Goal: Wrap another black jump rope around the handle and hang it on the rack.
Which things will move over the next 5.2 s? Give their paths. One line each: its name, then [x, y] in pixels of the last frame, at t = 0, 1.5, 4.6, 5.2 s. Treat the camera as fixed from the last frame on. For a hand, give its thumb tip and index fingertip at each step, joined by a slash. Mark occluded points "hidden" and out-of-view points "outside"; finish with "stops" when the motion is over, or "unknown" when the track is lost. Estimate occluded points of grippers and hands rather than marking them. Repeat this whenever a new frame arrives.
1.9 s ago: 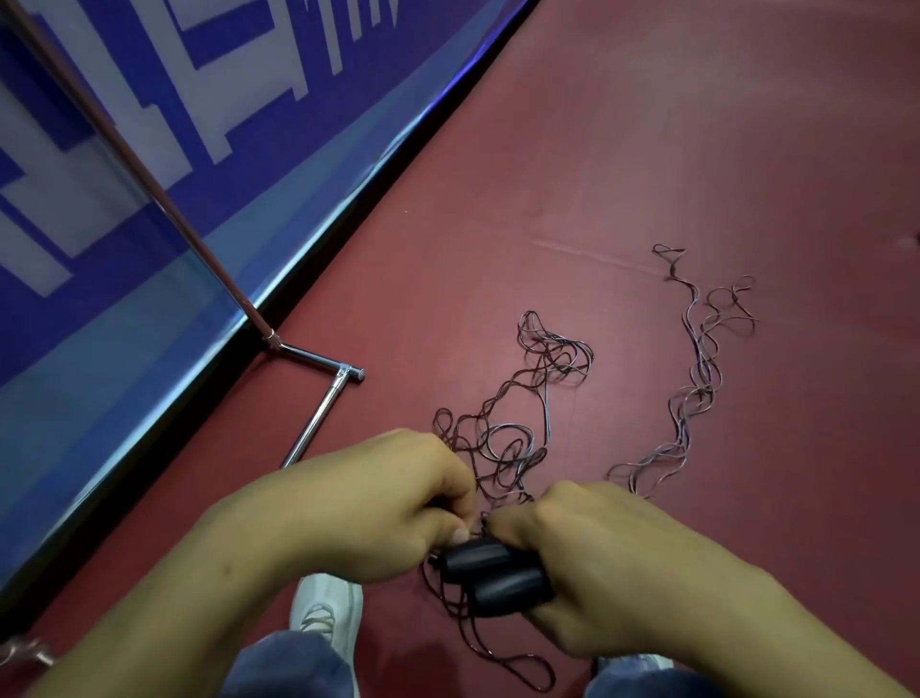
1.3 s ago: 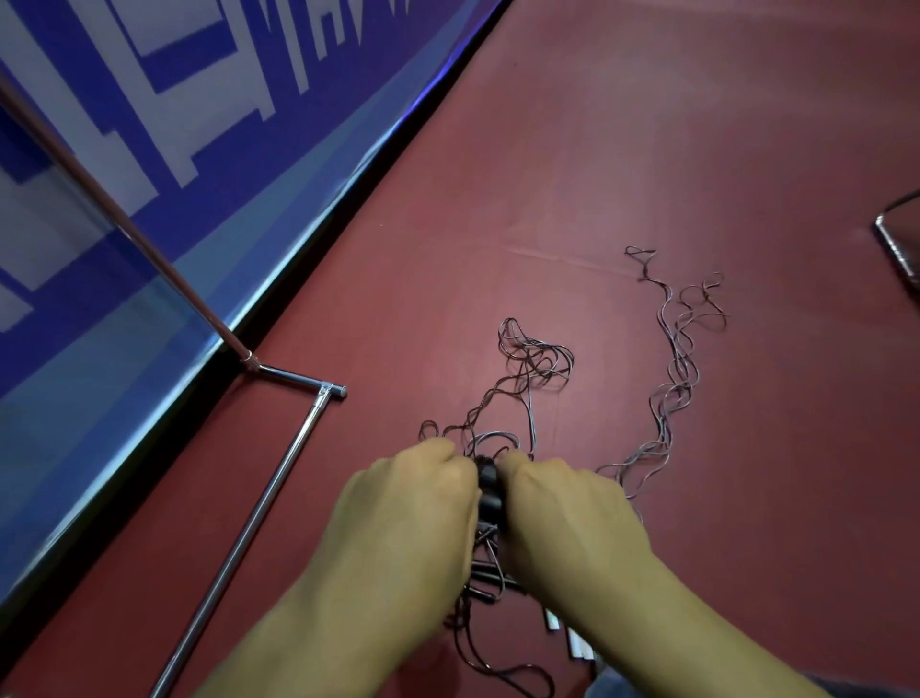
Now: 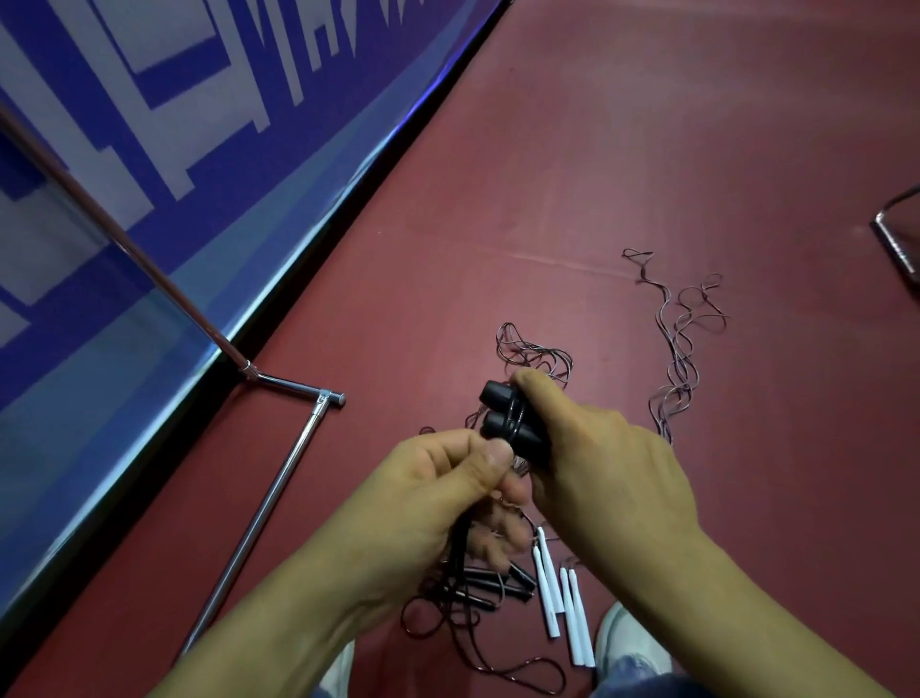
black jump rope: [526, 429] [528, 428] [518, 490] [510, 434]
left hand: [514, 435]/[512, 492] [507, 473]/[506, 490] [493, 450]/[515, 414] [490, 450]/[506, 421]
right hand: [525, 437]/[515, 367] [535, 445]/[541, 417] [530, 375]/[444, 480] [465, 481]/[478, 450]

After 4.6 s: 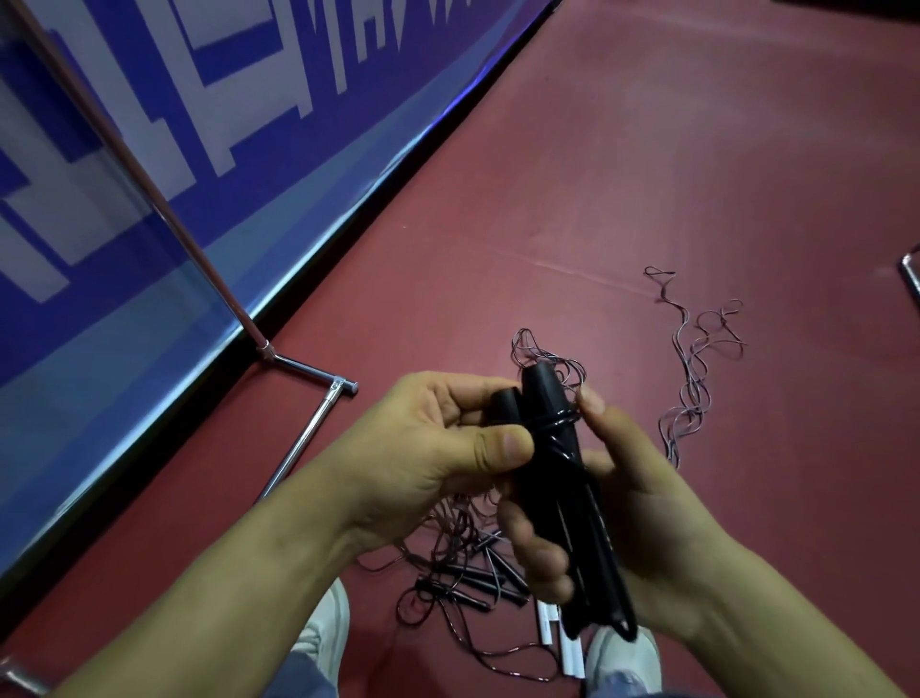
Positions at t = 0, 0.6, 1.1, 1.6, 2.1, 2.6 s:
black jump rope: [561, 489] [548, 435] [550, 422] [555, 432] [570, 445] [558, 441]
left hand: [539, 448]/[556, 416] [529, 448]/[546, 422] [511, 432]/[505, 487] [521, 430]/[517, 448] [506, 400]/[513, 418] [510, 440]/[533, 320]
right hand: [589, 378]/[489, 472] [499, 476]/[514, 447] [498, 457]/[517, 415] [513, 477]/[539, 472] [572, 382]/[477, 432] [570, 378]/[473, 413]

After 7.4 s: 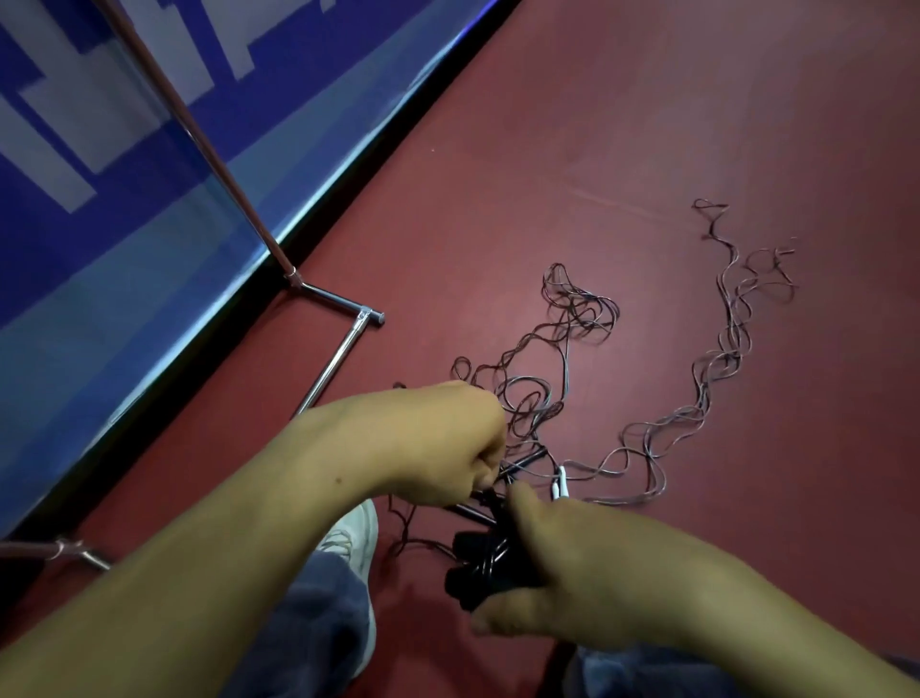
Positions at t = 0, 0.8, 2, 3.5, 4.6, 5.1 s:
black jump rope: [503, 561] [567, 381] [593, 325] [495, 524] [505, 486] [568, 368]
left hand: [472, 473]/[467, 486] [543, 395]/[540, 414] [549, 355]/[536, 370] [497, 458]/[491, 462] [524, 440]/[518, 444] [546, 411]/[505, 450]
right hand: [464, 619]/[507, 533] [522, 413]/[580, 391] [555, 366]/[561, 324] [492, 562]/[498, 491] [499, 519]/[518, 462] [552, 403]/[553, 347]

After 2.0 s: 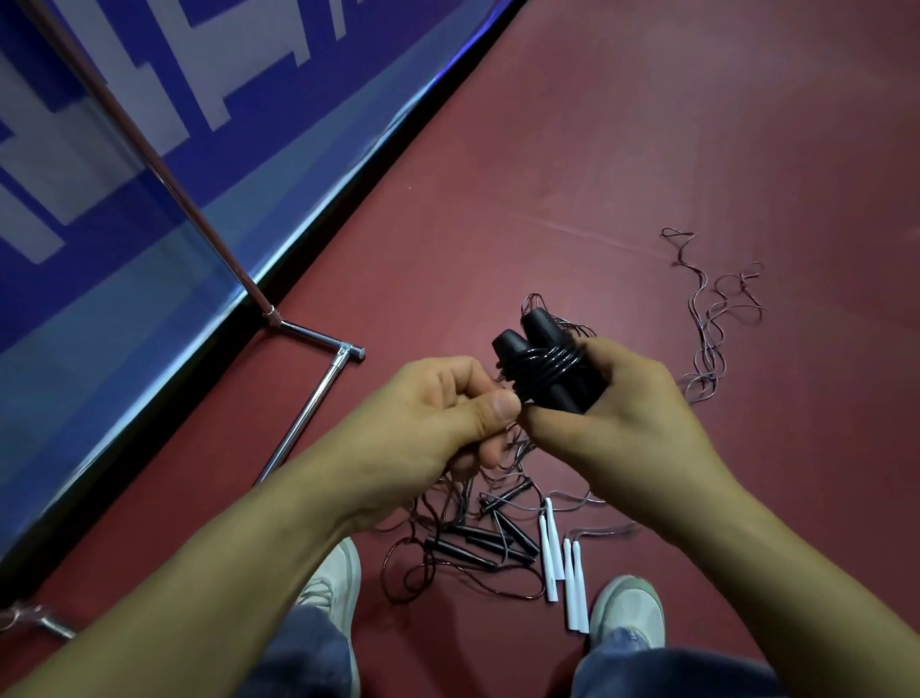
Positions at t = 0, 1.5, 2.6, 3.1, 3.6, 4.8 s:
black jump rope: [555, 371] [470, 575] [479, 535] [535, 413] [554, 378] [557, 381]
left hand: [514, 401]/[501, 419] [471, 505]/[465, 509] [494, 488]/[490, 491] [514, 458]/[475, 499] [528, 431]/[511, 448] [543, 394]/[517, 413]
right hand: [521, 411]/[524, 371] [467, 618]/[472, 541] [474, 570]/[492, 508] [521, 447]/[521, 391] [519, 421]/[512, 357] [555, 373]/[518, 407]

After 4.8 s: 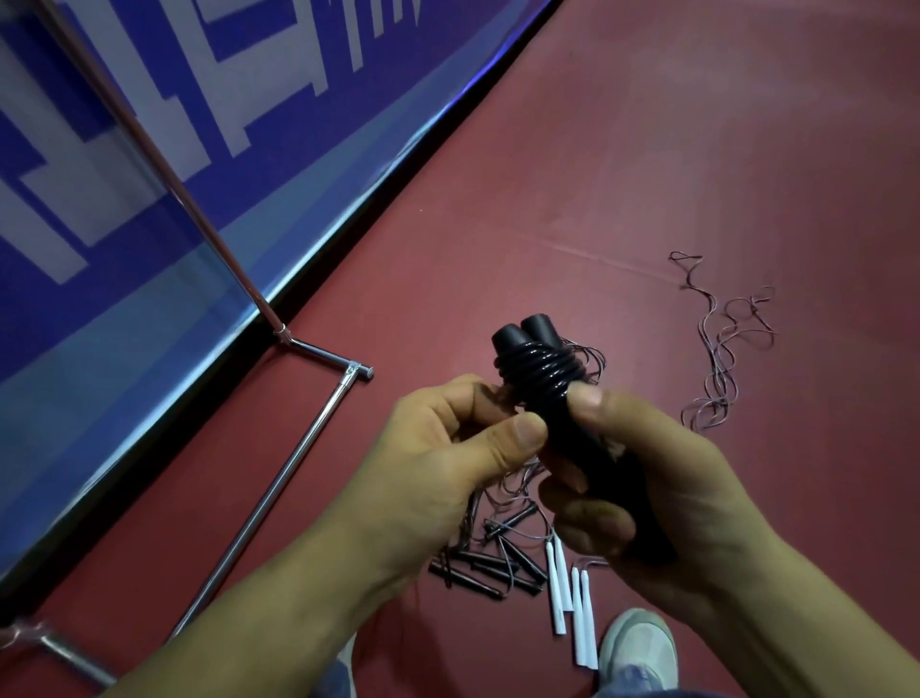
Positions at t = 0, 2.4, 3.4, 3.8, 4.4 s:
black jump rope: [565, 414] [565, 402] [542, 380] [528, 381] [545, 397]
left hand: [551, 427]/[525, 445] [559, 397]/[557, 348] [551, 372]/[514, 277] [548, 354]/[517, 294] [557, 404]/[525, 294]
right hand: [564, 409]/[526, 439] [563, 427]/[552, 499] [519, 443]/[560, 366] [507, 442]/[538, 388] [523, 441]/[548, 452]

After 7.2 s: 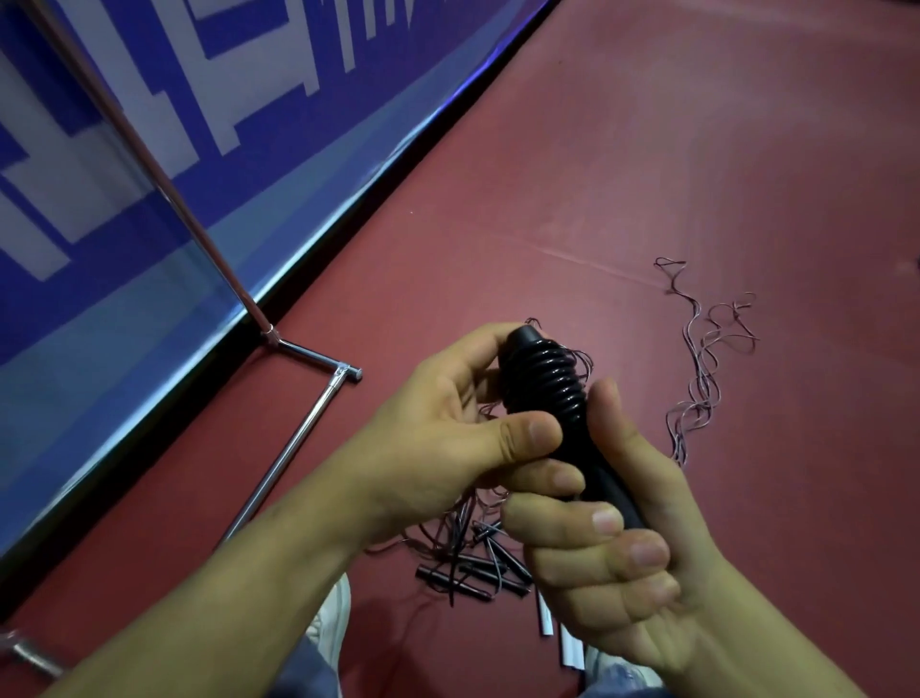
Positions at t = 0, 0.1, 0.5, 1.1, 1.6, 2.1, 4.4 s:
black jump rope: [561, 420] [552, 433] [534, 404] [554, 387] [543, 402] [540, 414] [544, 423]
left hand: [563, 431]/[560, 352] [548, 418]/[545, 363] [529, 396]/[517, 326] [536, 403]/[544, 361] [541, 398]/[538, 321] [536, 395]/[502, 316] [503, 422]/[504, 445]

